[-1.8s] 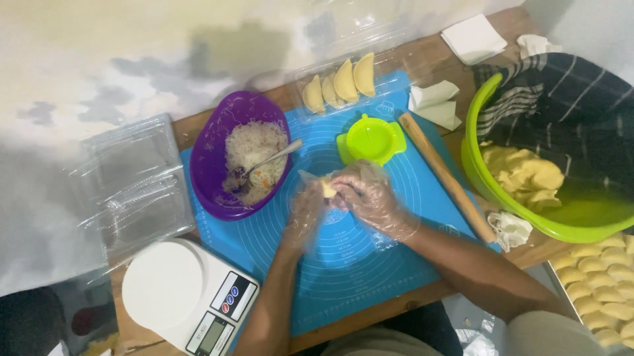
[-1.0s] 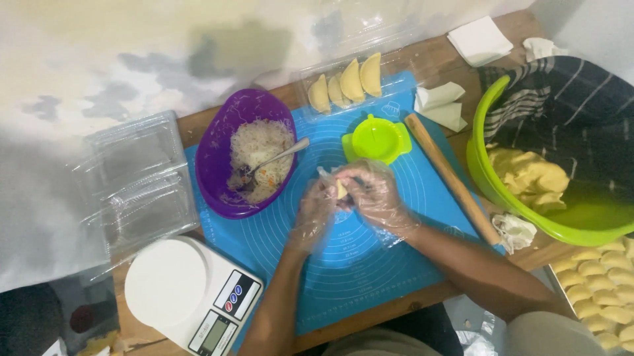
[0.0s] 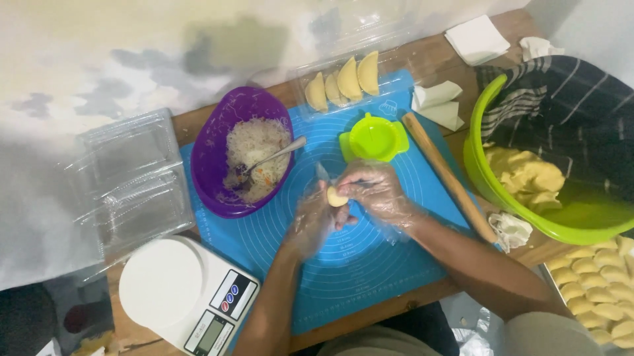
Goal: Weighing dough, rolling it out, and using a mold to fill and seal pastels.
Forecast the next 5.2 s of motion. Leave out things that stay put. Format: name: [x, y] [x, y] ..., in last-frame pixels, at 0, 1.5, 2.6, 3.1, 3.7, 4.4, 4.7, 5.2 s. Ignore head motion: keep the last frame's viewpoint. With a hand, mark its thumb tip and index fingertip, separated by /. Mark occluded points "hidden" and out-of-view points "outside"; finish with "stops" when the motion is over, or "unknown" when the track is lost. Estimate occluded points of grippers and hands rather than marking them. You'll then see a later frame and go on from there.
small yellow dough ball: [336, 197] [334, 178] [329, 182] [337, 185] [325, 179] [336, 180] stops
left hand: [317, 181]/[345, 196] [345, 184]/[329, 161] [333, 198]/[326, 180] [333, 198]/[332, 192] [331, 190]/[328, 177] [339, 184]/[336, 178] [333, 183]/[331, 160] [329, 186]/[331, 183]
right hand: [333, 194]/[338, 188] [340, 170]/[334, 166] [334, 187]/[333, 173] [337, 177]/[341, 174] [330, 193]/[329, 172] [340, 179]/[342, 172] [341, 169]/[340, 164] [335, 181]/[338, 171]

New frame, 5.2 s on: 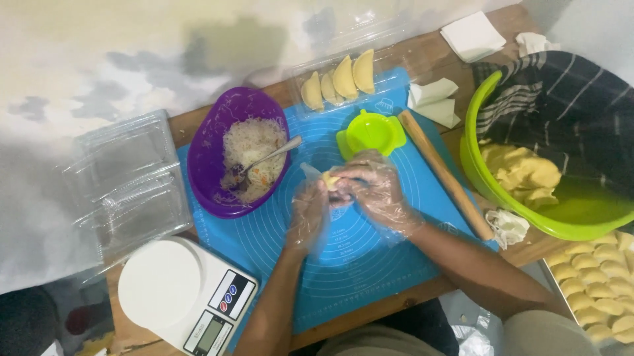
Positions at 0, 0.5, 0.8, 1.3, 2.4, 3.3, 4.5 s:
small yellow dough ball: [330, 180] [332, 180] [327, 179] [332, 183] [329, 185] [330, 176] [339, 218]
left hand: [327, 187]/[330, 184] [326, 177]/[329, 164] [319, 183]/[326, 176] [321, 187]/[324, 188] [311, 168]/[336, 175] [319, 176]/[315, 168] [336, 214]/[318, 219]
right hand: [333, 183]/[335, 173] [338, 173]/[336, 168] [327, 189]/[329, 171] [327, 184]/[328, 178] [331, 179]/[333, 174] [331, 170]/[328, 162] [354, 185]/[357, 183]

